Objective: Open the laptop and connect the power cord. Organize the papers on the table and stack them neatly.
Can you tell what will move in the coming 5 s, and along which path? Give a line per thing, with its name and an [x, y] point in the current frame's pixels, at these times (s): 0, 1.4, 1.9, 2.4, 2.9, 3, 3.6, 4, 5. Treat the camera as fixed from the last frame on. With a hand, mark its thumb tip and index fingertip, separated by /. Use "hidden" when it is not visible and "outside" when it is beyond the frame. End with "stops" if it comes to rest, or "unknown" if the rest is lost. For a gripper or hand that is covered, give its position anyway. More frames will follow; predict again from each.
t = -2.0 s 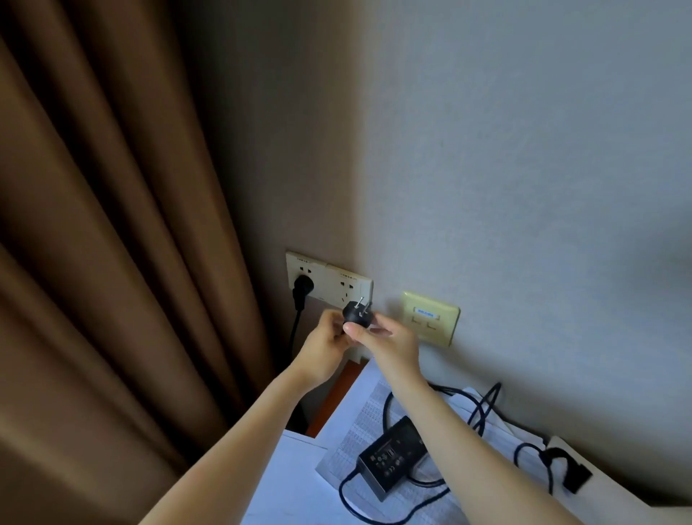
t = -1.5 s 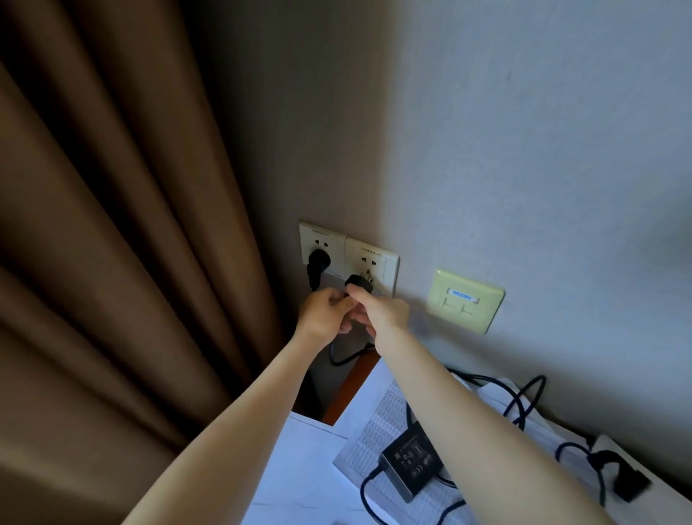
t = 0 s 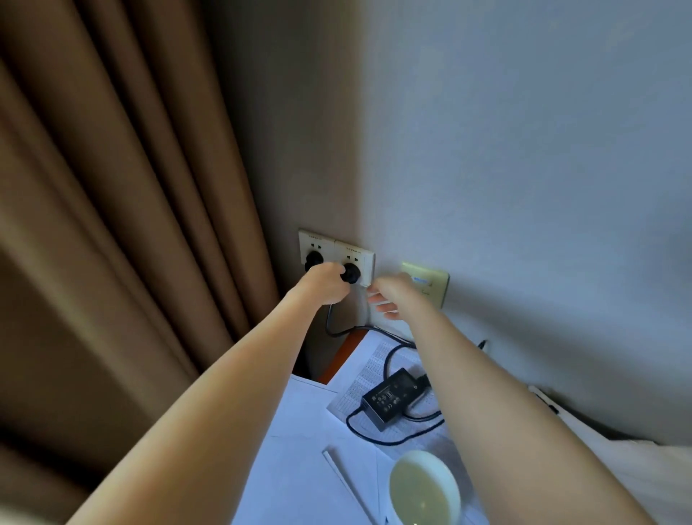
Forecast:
stack of white papers: [308, 455] [308, 455] [308, 455] [308, 455] [263, 383] [248, 385] [251, 384] [247, 402] [313, 414]
left hand: [342, 282]/[340, 268] outside outside outside outside outside outside outside outside
right hand: [374, 290]/[371, 291] outside outside outside outside outside outside outside outside

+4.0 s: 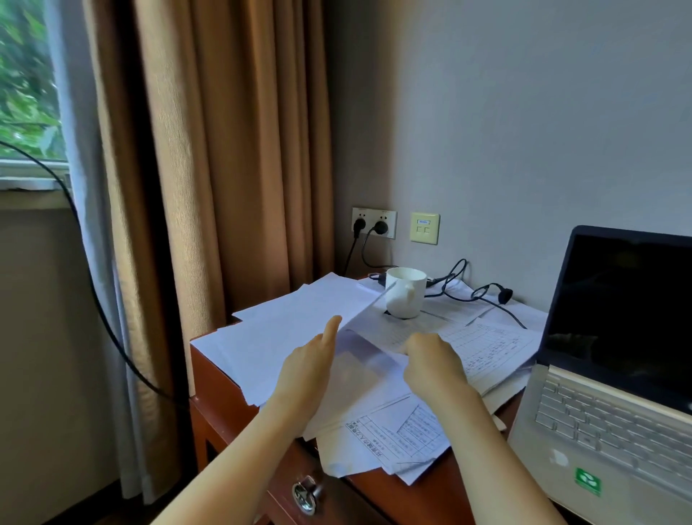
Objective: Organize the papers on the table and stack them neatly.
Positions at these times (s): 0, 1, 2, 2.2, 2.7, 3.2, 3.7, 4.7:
stack of white papers: [297, 330] [344, 349] [351, 361] [351, 326] [364, 279] [377, 298] [382, 300] [343, 355]
sheet with handwritten table: [470, 352] hidden hidden [452, 338] [445, 354] hidden hidden hidden
left hand: [325, 345]/[338, 300] [414, 385]/[412, 376] [279, 367]/[235, 346] [267, 349]/[209, 332] [275, 299]/[269, 284] [288, 278]/[284, 276] [284, 299]/[256, 289] [268, 360]/[255, 353]
right hand: [420, 356]/[417, 365] [468, 340]/[476, 333] [467, 361]/[458, 366] [475, 350]/[466, 351] [483, 318]/[475, 309] [468, 296]/[466, 290] [463, 298]/[459, 307] [406, 360]/[415, 362]

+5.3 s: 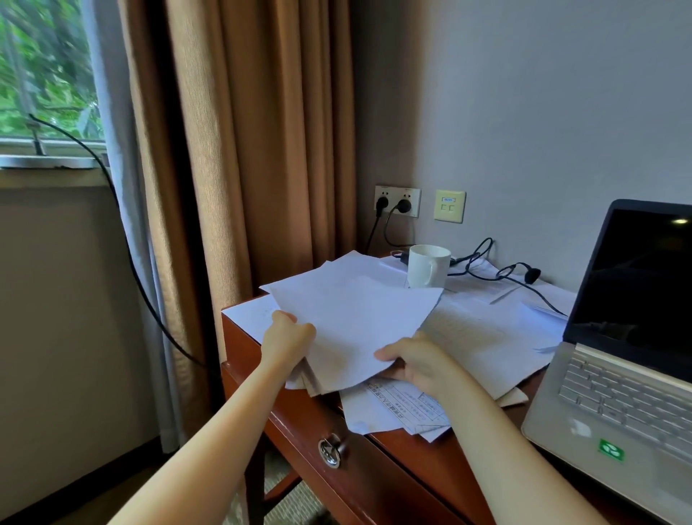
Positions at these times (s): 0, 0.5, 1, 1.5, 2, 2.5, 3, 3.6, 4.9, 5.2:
stack of white papers: [355, 325] [389, 301] [390, 286] [392, 289] [407, 265] [373, 298] [293, 294] [309, 312] [328, 280] [337, 236]
left hand: [305, 330]/[295, 320] [302, 285]/[257, 268] [300, 258]/[293, 261] [303, 262]/[299, 254] [294, 269]/[278, 271] [334, 330]/[336, 316] [257, 322]/[256, 306] [257, 323]/[254, 315] [269, 296]/[265, 279] [272, 254]/[271, 240]
right hand: [374, 357]/[369, 341] [464, 306]/[462, 299] [475, 265]/[477, 258] [459, 276]/[468, 271] [464, 291]/[465, 290] [407, 308]/[404, 305] [410, 319]/[403, 318] [394, 341]/[382, 336] [404, 311]/[396, 297] [402, 295]/[406, 281]

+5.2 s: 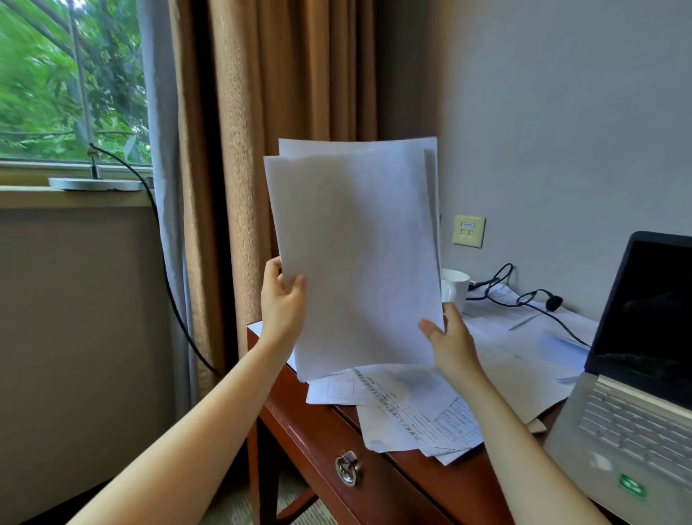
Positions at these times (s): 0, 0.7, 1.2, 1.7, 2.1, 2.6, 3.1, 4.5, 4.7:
stack of white papers: [359, 260] [385, 296] [391, 268] [385, 273] [350, 306] [332, 332] [351, 350] [365, 385] [368, 380]
sheet with small printed table: hidden hidden hidden hidden [479, 367] [463, 355] [433, 340] [386, 352] [378, 353]
left hand: [298, 276]/[298, 262] [338, 250]/[326, 256] [335, 244]/[319, 239] [336, 290]/[335, 285] [302, 313]/[305, 311] [297, 349]/[288, 353] [306, 355]/[302, 356] [301, 343]/[317, 349] [301, 344]/[312, 349]
right hand: [420, 318]/[425, 305] [459, 277]/[448, 275] [453, 275]/[462, 263] [436, 308]/[434, 292] [452, 327]/[451, 304] [476, 402]/[459, 359] [485, 354]/[483, 357] [452, 350]/[462, 345] [468, 361]/[479, 354]

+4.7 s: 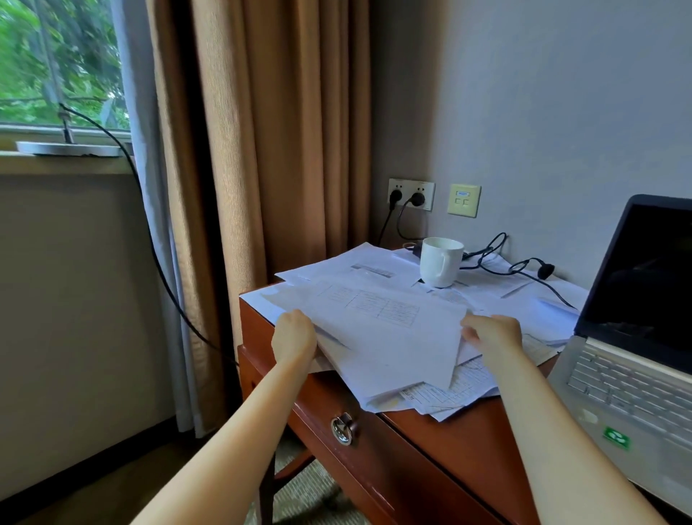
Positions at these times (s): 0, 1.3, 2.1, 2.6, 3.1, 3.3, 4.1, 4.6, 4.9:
stack of white papers: [362, 346] [367, 324] [371, 315] [363, 309] [356, 297] [338, 282] [337, 286] [344, 330] [341, 342]
sheet with small printed table: [373, 319] [370, 315] [371, 306] [364, 301] [356, 293] [338, 280] [337, 282] [350, 324] hidden
printed form with round stamp: [454, 388] [454, 388] [454, 388] [454, 388] [454, 388] [441, 331] [410, 325] [404, 297] [337, 343]
left hand: [295, 312]/[306, 316] [319, 326]/[292, 312] [335, 320]/[304, 307] [344, 327]/[326, 319] [335, 323]/[334, 319] [319, 309]/[317, 309] [299, 314]/[301, 319] [301, 337]/[283, 315] [295, 331]/[297, 330]
right hand: [462, 326]/[473, 319] [459, 301]/[455, 311] [431, 327]/[431, 322] [390, 341]/[381, 333] [373, 375]/[376, 325] [386, 386]/[375, 320] [446, 314]/[444, 317] [417, 295]/[410, 303] [390, 326]/[343, 324]

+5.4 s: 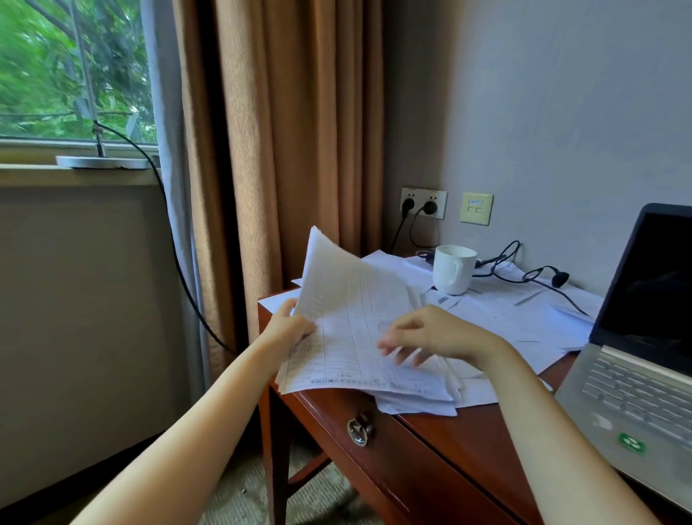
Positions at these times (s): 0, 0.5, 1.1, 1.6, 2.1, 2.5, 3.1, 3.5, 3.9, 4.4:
stack of white papers: [355, 330] [362, 260] [418, 257] [415, 282] [412, 279] [419, 274] [368, 303] [356, 330] [383, 326] [390, 327]
printed form with round stamp: [355, 330] [366, 261] [427, 253] [428, 273] [424, 271] [431, 267] [380, 297] [367, 324] [393, 320] [401, 323]
left hand: [311, 325]/[310, 303] [338, 305]/[328, 281] [326, 279]/[326, 274] [340, 267]/[337, 252] [338, 260]/[336, 250] [319, 271]/[318, 271] [333, 311]/[335, 298] [318, 321]/[314, 315] [339, 318]/[337, 309] [346, 309]/[342, 308]
right hand: [377, 338]/[373, 347] [394, 303]/[393, 290] [493, 270]/[503, 262] [499, 259]/[504, 247] [489, 270]/[486, 263] [503, 273]/[502, 271] [453, 329]/[449, 314] [433, 355]/[426, 353] [454, 352]/[457, 348] [449, 350]/[451, 339]

